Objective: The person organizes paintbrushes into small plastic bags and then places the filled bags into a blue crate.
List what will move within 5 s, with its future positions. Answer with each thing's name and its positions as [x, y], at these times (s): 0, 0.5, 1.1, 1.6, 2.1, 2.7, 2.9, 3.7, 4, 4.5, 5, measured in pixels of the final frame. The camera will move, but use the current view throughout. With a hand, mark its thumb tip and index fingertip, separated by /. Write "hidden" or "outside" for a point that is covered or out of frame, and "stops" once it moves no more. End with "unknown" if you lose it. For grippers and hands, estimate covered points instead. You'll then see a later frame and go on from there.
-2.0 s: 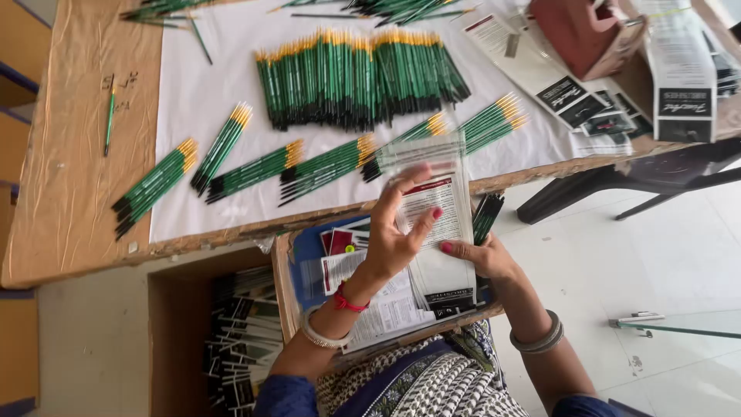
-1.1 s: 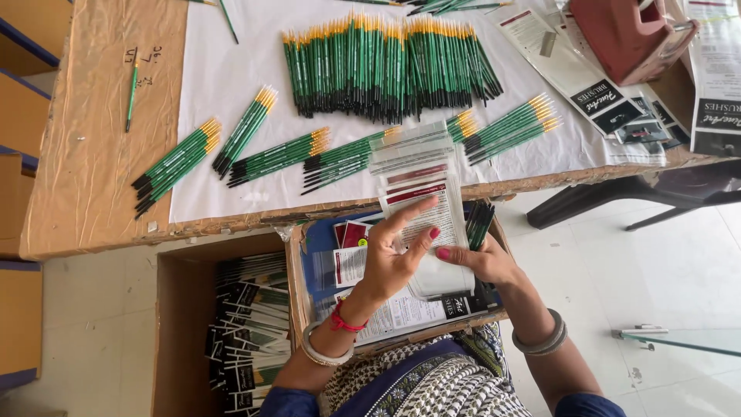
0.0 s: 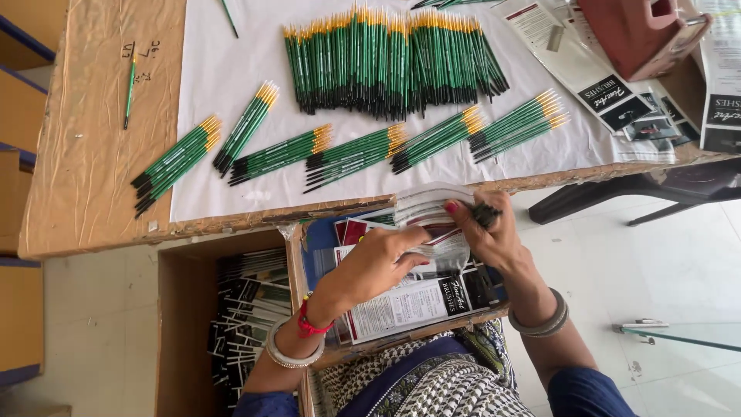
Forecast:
small bundle of green paintbrushes: [477, 219] [461, 186] hidden hidden hidden hidden hidden hidden hidden hidden hidden
small bundle of green paintbrushes: [515, 125] [515, 125] [515, 125] [515, 125] [515, 125] [515, 125] [515, 125] [621, 99] [573, 140] [438, 176] hidden
stack of clear printed plastic bags: [433, 226] [420, 210] [395, 175] [369, 179] [297, 157] [395, 218] [384, 230] [374, 216] [404, 188] [408, 190] [395, 172]
clear printed plastic bag: hidden hidden hidden [412, 225] [412, 279] [417, 294] stops
left hand: [426, 264]/[429, 240] [422, 242]/[428, 218] [398, 219]/[388, 215] [377, 221]/[355, 195] [322, 207]/[316, 165] [414, 263]/[407, 243] [397, 272]/[395, 267] [390, 256]/[385, 244] [409, 237]/[409, 202] [412, 228]/[401, 219] [401, 210]/[381, 203]
right hand: [449, 205]/[462, 220] [424, 185]/[426, 196] [418, 228]/[433, 208] [419, 239]/[423, 210] [436, 278]/[421, 244] [418, 204]/[426, 225] [454, 172]/[447, 139] [586, 94]/[583, 107] [577, 135]/[545, 167] [470, 117]/[444, 131] [421, 241]/[423, 206]

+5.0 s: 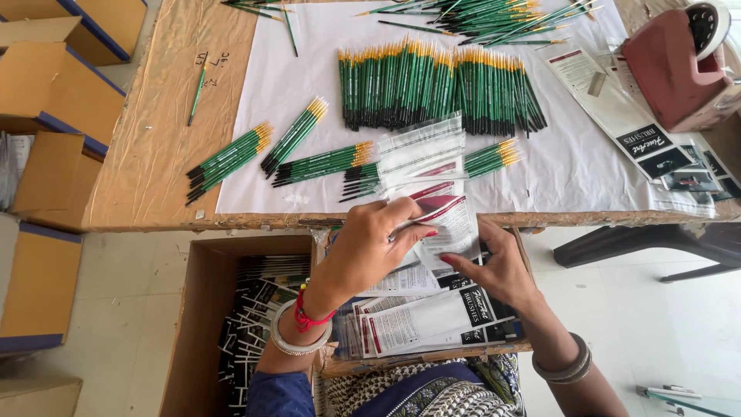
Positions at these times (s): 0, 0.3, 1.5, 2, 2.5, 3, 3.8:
small bundle of green paintbrushes: [480, 161] [480, 161] [480, 161] [480, 161] [478, 169] [588, 121] [475, 218]
stack of clear printed plastic bags: [428, 191] [367, 177] [415, 247] [413, 251] [424, 270] [423, 271] [437, 224]
clear printed plastic bag: [449, 237] [441, 276] [431, 311] [431, 311] hidden hidden hidden
left hand: [432, 228]/[414, 220] [376, 214]/[390, 180] [431, 285]/[425, 261] [430, 291]/[425, 282] [422, 290]/[424, 284] [424, 287]/[420, 281] [443, 257]/[437, 243]
right hand: [445, 260]/[450, 226] [459, 278]/[453, 253] [438, 223]/[427, 224] [430, 233]/[431, 244] [478, 184]/[467, 159] [540, 128]/[547, 133] [502, 185]/[463, 183]

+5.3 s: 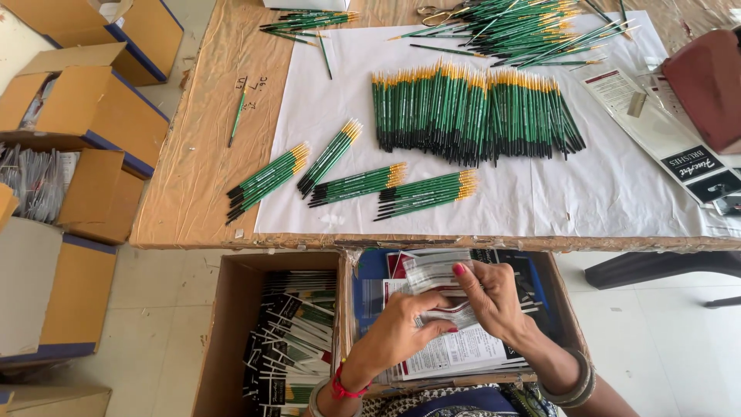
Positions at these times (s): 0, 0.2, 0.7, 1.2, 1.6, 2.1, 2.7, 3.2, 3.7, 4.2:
small bundle of green paintbrushes: [426, 193] [426, 193] [433, 211] [569, 221] [478, 251] hidden hidden hidden hidden hidden
small bundle of green paintbrushes: [358, 184] [358, 184] [358, 184] [358, 184] [358, 184] [358, 184] [358, 184] [358, 184] [357, 192] [536, 193]
stack of clear printed plastic bags: [440, 287] [439, 292] [435, 290] [448, 258] [442, 245] [446, 257] [408, 233] [421, 278] [428, 285] [443, 270]
clear printed plastic bag: hidden hidden hidden hidden hidden [465, 290] [446, 302] [456, 299] stops
left hand: [455, 332]/[450, 312] [450, 330]/[448, 322] [447, 328]/[448, 314] [456, 295]/[459, 266] [447, 286]/[445, 268] [450, 289]/[439, 287] [427, 273]/[426, 234] [436, 311]/[437, 290] [436, 320]/[439, 304] [451, 312]/[456, 294]
right hand: [457, 268]/[457, 284] [436, 224]/[427, 204] [441, 220]/[444, 209] [564, 210]/[542, 243] [469, 234]/[467, 226] [453, 309]/[462, 270] [468, 293]/[465, 268] [439, 255]/[423, 265] [376, 193]/[375, 187] [520, 185]/[518, 214]

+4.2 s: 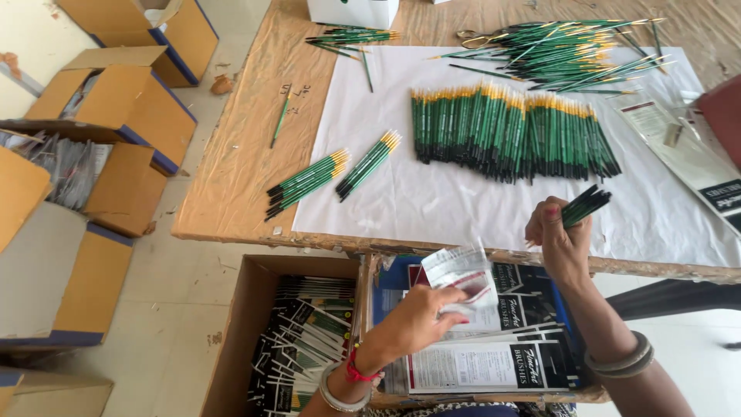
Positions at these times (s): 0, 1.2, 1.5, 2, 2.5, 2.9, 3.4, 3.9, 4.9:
small bundle of green paintbrushes: [368, 164] [368, 164] [368, 164] [368, 164] [368, 164] [368, 164] [367, 147] [543, 173] hidden
stack of clear printed plastic bags: [463, 281] [454, 265] [414, 234] [430, 266] [424, 240] [423, 223] [417, 219] [421, 220] [464, 236]
clear printed plastic bag: hidden [484, 294] [451, 324] stops
left hand: [469, 324]/[475, 306] [443, 293]/[438, 274] [427, 270]/[431, 233] [446, 294]/[439, 269] [438, 257]/[435, 241] [423, 220]/[421, 212] [418, 217]/[418, 209] [425, 225]/[424, 214] [465, 247]/[456, 245]
right hand: [550, 203]/[544, 232] [486, 321]/[482, 303] [479, 309]/[473, 276] [444, 241]/[449, 257] [436, 204]/[436, 219] [405, 155]/[385, 129] [399, 152]/[390, 148] [532, 181]/[529, 206] [460, 279]/[462, 245]

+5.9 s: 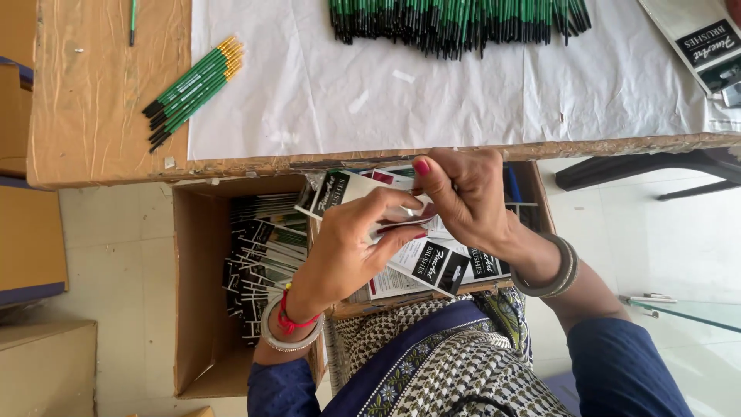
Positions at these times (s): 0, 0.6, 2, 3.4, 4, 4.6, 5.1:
small bundle of green paintbrushes: [192, 90] [192, 90] [476, 155] hidden hidden hidden hidden
stack of clear printed plastic bags: [376, 206] [369, 149] [393, 170] [444, 250] stops
blue crate with taped rim: [431, 232] [431, 232] [431, 232] [422, 199] [415, 210] [418, 223] [426, 215]
left hand: [422, 227]/[415, 193] [342, 134]/[336, 126] [385, 199]/[388, 171] [299, 238]/[303, 232] [309, 266]/[312, 260] [291, 286]/[298, 276] [289, 307]/[301, 289]
right hand: [422, 158]/[424, 187] [265, 57]/[264, 43] [458, 165]/[429, 167] [536, 203]/[545, 201] [536, 220]/[546, 226] [540, 221]/[551, 228] [546, 215]/[549, 220]

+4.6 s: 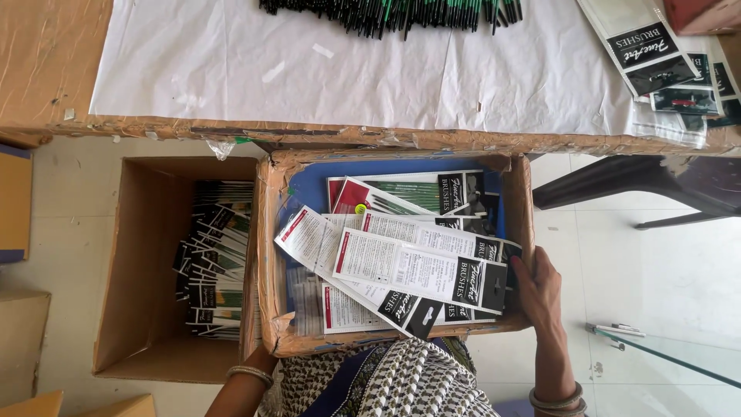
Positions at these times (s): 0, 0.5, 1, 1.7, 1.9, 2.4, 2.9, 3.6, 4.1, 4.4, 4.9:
blue crate with taped rim: [394, 249] [402, 242] [410, 260] [404, 246] stops
thick bunch of green paintbrushes: hidden hidden outside outside outside outside [463, 41] [489, 18] [496, 14] stops
left hand: [258, 304]/[268, 294] [254, 325]/[271, 308] [246, 308]/[271, 288] [284, 158]/[274, 119] [373, 84]/[377, 72] [361, 76]/[368, 69] [370, 66]/[378, 66] [490, 68]/[498, 67] [490, 73]/[502, 54] stops
right hand: [516, 258]/[527, 267] [522, 253]/[526, 258] [525, 281]/[534, 277] [515, 98]/[517, 97] outside outside [440, 78]/[436, 74] [454, 84]/[457, 71] [457, 82]/[456, 71] [462, 81]/[463, 69] [455, 81]/[458, 66]

